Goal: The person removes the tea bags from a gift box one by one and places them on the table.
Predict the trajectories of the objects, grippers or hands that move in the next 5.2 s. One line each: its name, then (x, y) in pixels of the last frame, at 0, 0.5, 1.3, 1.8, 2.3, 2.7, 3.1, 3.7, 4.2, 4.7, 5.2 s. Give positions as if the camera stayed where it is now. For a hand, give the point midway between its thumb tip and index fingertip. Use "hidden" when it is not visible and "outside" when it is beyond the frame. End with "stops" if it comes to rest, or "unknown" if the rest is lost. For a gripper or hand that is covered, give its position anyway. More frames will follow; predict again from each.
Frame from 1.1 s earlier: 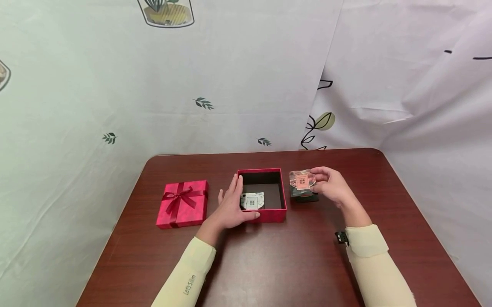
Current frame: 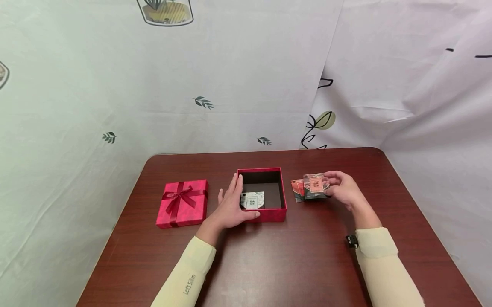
pink patterned tea bag: (316, 186) (324, 187) (332, 187) (335, 187) (336, 186) (337, 187) (338, 188) (337, 188) stops
right hand: (323, 184) (331, 185) (338, 185) (341, 185) (343, 185) (345, 187) (344, 188) (344, 188) (345, 188) (342, 182) (337, 177)

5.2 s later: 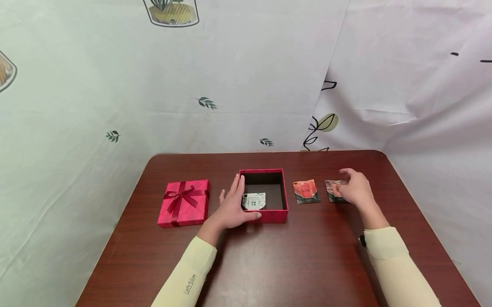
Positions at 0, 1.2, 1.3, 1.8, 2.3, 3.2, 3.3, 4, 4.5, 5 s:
right hand: (339, 179) (322, 173) (320, 173) (310, 171) (300, 173) (279, 180) (276, 181) (264, 190) (257, 193) (253, 195)

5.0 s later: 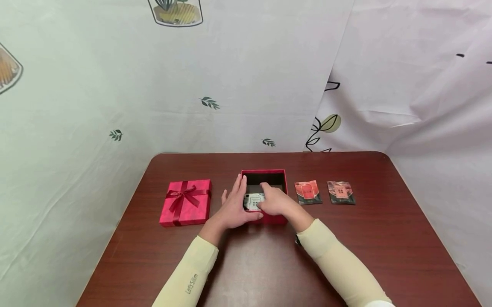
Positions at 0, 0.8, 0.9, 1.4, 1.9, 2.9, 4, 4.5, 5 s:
white patterned tea bag: (254, 203) (254, 203) (254, 203) (253, 202) (252, 202) (256, 196) (268, 189) (278, 187) (287, 185)
right hand: (255, 195) (253, 199) (253, 199) (251, 199) (251, 202) (256, 194) (269, 189) (280, 186) (289, 185)

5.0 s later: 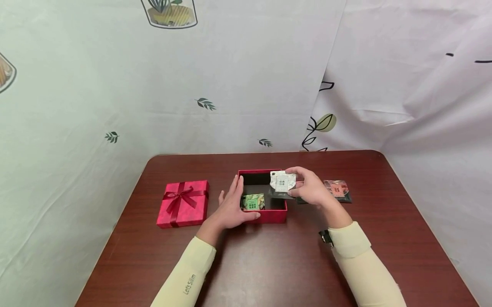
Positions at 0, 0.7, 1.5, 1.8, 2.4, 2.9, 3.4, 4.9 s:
white patterned tea bag: (283, 184) (293, 184) (305, 183) (309, 183) (321, 184) (330, 185) (336, 186) (355, 190)
right hand: (285, 184) (296, 183) (308, 182) (313, 183) (326, 182) (336, 183) (342, 185) (363, 189)

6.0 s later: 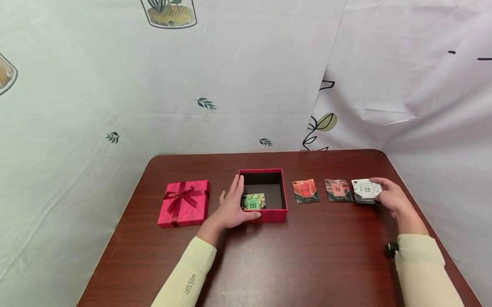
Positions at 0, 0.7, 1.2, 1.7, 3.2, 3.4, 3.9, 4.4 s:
right hand: (376, 190) (377, 191) (378, 190) (379, 189) (377, 178) (372, 174) (360, 166) (352, 161)

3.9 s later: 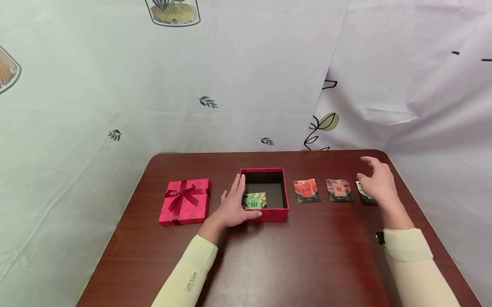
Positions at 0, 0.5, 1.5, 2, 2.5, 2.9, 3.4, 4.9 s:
right hand: (362, 166) (354, 161) (333, 157) (322, 159) (308, 162) (293, 168) (283, 174) (259, 191)

